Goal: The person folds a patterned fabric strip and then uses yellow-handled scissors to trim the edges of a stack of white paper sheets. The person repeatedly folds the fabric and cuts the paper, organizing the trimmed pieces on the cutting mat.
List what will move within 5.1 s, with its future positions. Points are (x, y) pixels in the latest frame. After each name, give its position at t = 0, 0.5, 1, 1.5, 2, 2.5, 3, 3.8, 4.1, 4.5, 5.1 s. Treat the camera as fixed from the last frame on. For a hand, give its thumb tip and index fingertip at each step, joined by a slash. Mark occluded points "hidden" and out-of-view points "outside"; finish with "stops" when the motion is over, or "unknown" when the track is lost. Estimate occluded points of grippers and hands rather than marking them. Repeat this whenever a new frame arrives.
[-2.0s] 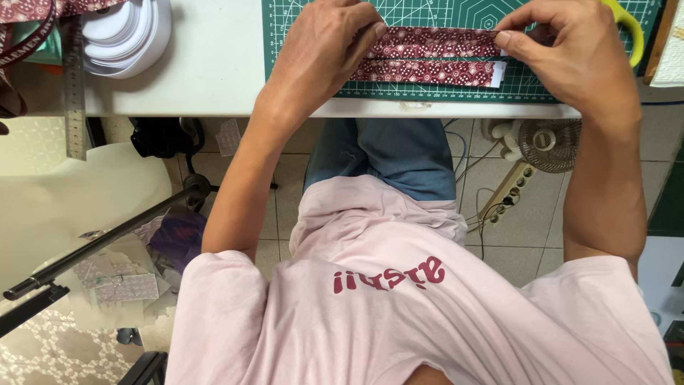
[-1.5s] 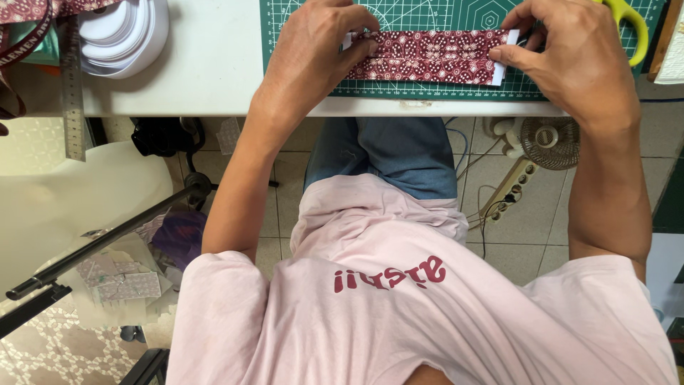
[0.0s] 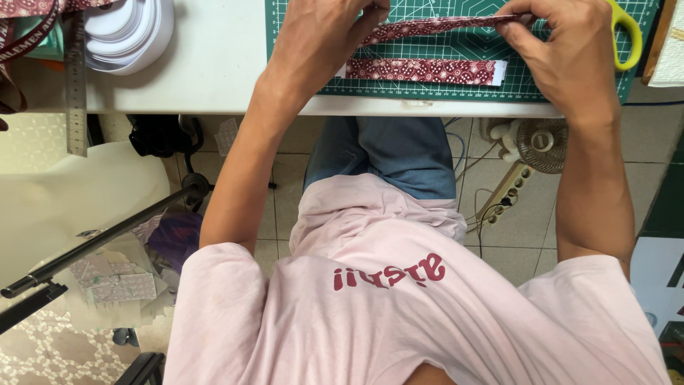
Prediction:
maroon patterned fabric strip: (440, 25) (440, 27) (428, 65) (426, 66) (428, 72) (426, 48) (428, 48) (427, 48) (424, 46) (423, 48) (417, 65)
left hand: (378, 17)/(378, 6) (380, 29)/(377, 19) (371, 54)/(369, 39) (380, 78)/(376, 53) (377, 74)/(379, 55) (373, 55)/(373, 40) (369, 56)/(369, 35) (360, 58)/(357, 38) (364, 59)/(362, 35) (361, 57)/(363, 36) (343, 58)/(350, 48)
right hand: (511, 30)/(509, 18) (507, 36)/(506, 25) (493, 66)/(498, 47) (478, 81)/(481, 44) (483, 79)/(479, 68) (487, 63)/(485, 44) (499, 61)/(496, 47) (498, 62)/(498, 46) (494, 62)/(495, 45) (496, 64)/(495, 49) (483, 68)/(481, 48)

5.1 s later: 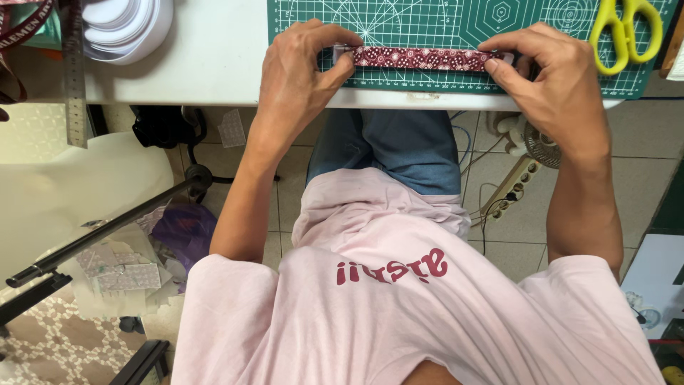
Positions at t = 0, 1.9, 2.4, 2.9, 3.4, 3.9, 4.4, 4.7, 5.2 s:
right hand: (490, 62)/(489, 42) outside outside outside outside outside outside outside outside

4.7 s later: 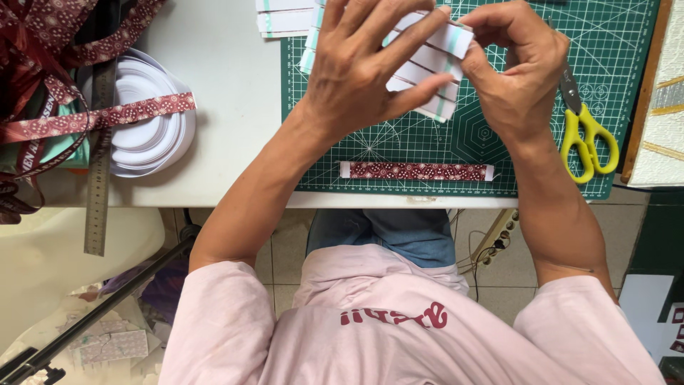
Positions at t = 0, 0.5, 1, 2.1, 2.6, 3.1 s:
stack of white paper sheets: (393, 53) (384, 56) (368, 50) (376, 73) (377, 76) (383, 79)
yellow-handled scissors: (579, 118) (579, 118) (579, 118) (573, 114) (532, 182) (532, 182)
left hand: (441, 75)/(438, 14) (444, 70)/(439, 20) (433, 43)/(432, 25) (449, 74)/(441, 68) (456, 92)/(448, 88) (457, 102)/(447, 96)
right hand: (466, 39)/(465, 28) (448, 43)/(457, 32) (499, 22)/(488, 19) (575, 151)/(584, 119) (573, 223)/(512, 204) (549, 208)/(510, 205)

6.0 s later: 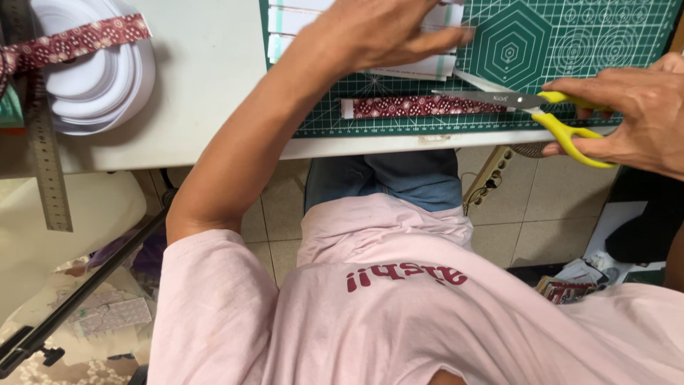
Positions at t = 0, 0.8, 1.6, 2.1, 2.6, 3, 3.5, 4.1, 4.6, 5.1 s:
stack of white paper sheets: (366, 36) (360, 38) (363, 36) (361, 38) (391, 43) (402, 27) outside outside outside outside
yellow-handled scissors: (537, 104) (535, 105) (548, 105) (546, 104) (621, 47) (625, 22) stops
left hand: (460, 36)/(457, 0) (441, 72)/(449, 55) (452, 59)/(453, 48) (452, 59)/(451, 51) (454, 15)/(455, 16) outside outside outside outside outside
right hand: (556, 146)/(555, 88) (559, 145)/(554, 95) (576, 135)/(561, 98) (572, 135)/(559, 98) (619, 75)/(628, 31) (561, 37)/(543, 32) outside outside outside outside

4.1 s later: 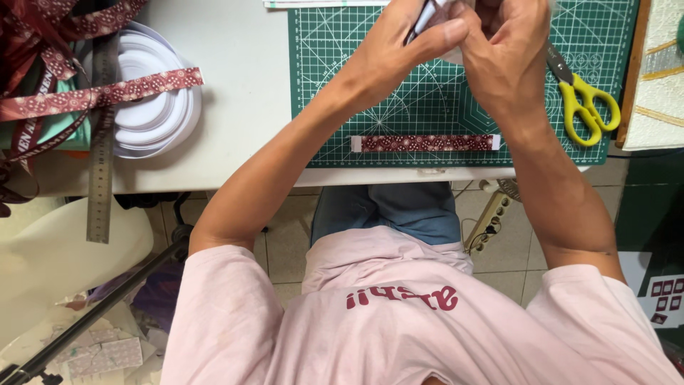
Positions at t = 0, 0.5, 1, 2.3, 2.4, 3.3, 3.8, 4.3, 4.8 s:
stack of white paper sheets: (447, 19) (439, 40) (482, 35) (494, 43) (500, 44) (431, 32) (425, 37) (430, 41) (442, 41)
yellow-handled scissors: (574, 88) (574, 88) (574, 88) (574, 88) (574, 88) (573, 76) (584, 153) (513, 145) (508, 136)
left hand: (447, 31)/(453, 14) outside/(418, 12) outside/(375, 13) (431, 13)/(413, 44) (433, 17)/(428, 54) outside outside (419, 1)/outside (438, 8)/(433, 15)
right hand: (458, 1)/(456, 10) (463, 14)/(457, 21) (538, 26)/(537, 20) (522, 54)/(575, 4) (517, 61)/(584, 10) (572, 113)/(592, 83) (586, 208)/(543, 146) (534, 193)/(476, 155) (532, 180)/(469, 148)

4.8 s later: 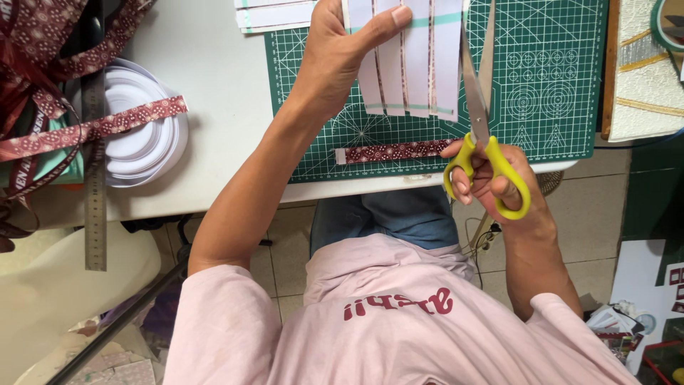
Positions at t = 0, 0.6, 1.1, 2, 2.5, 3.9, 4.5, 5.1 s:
stack of white paper sheets: (408, 51) (412, 48) (425, 48) (439, 52) (440, 51) (403, 65) (401, 71) (451, 18)
yellow-handled scissors: (481, 143) (485, 140) (528, 122) (533, 118) (521, 108) (544, 59) stops
left hand: (400, 20)/(398, 25) (401, 19)/(401, 29) (422, 47)/(418, 34) (426, 72)/(424, 57) (431, 67)/(425, 53) (398, 24)/(403, 25) (398, 30)/(400, 23) (396, 50)/outside
right hand: (509, 185)/(450, 153) (468, 168)/(456, 153) (552, 177)/(483, 131) (575, 170)/(490, 138) (526, 154)/(479, 130) (435, 110)/(438, 82) (433, 123)/(419, 100) (442, 37)/(450, 27)

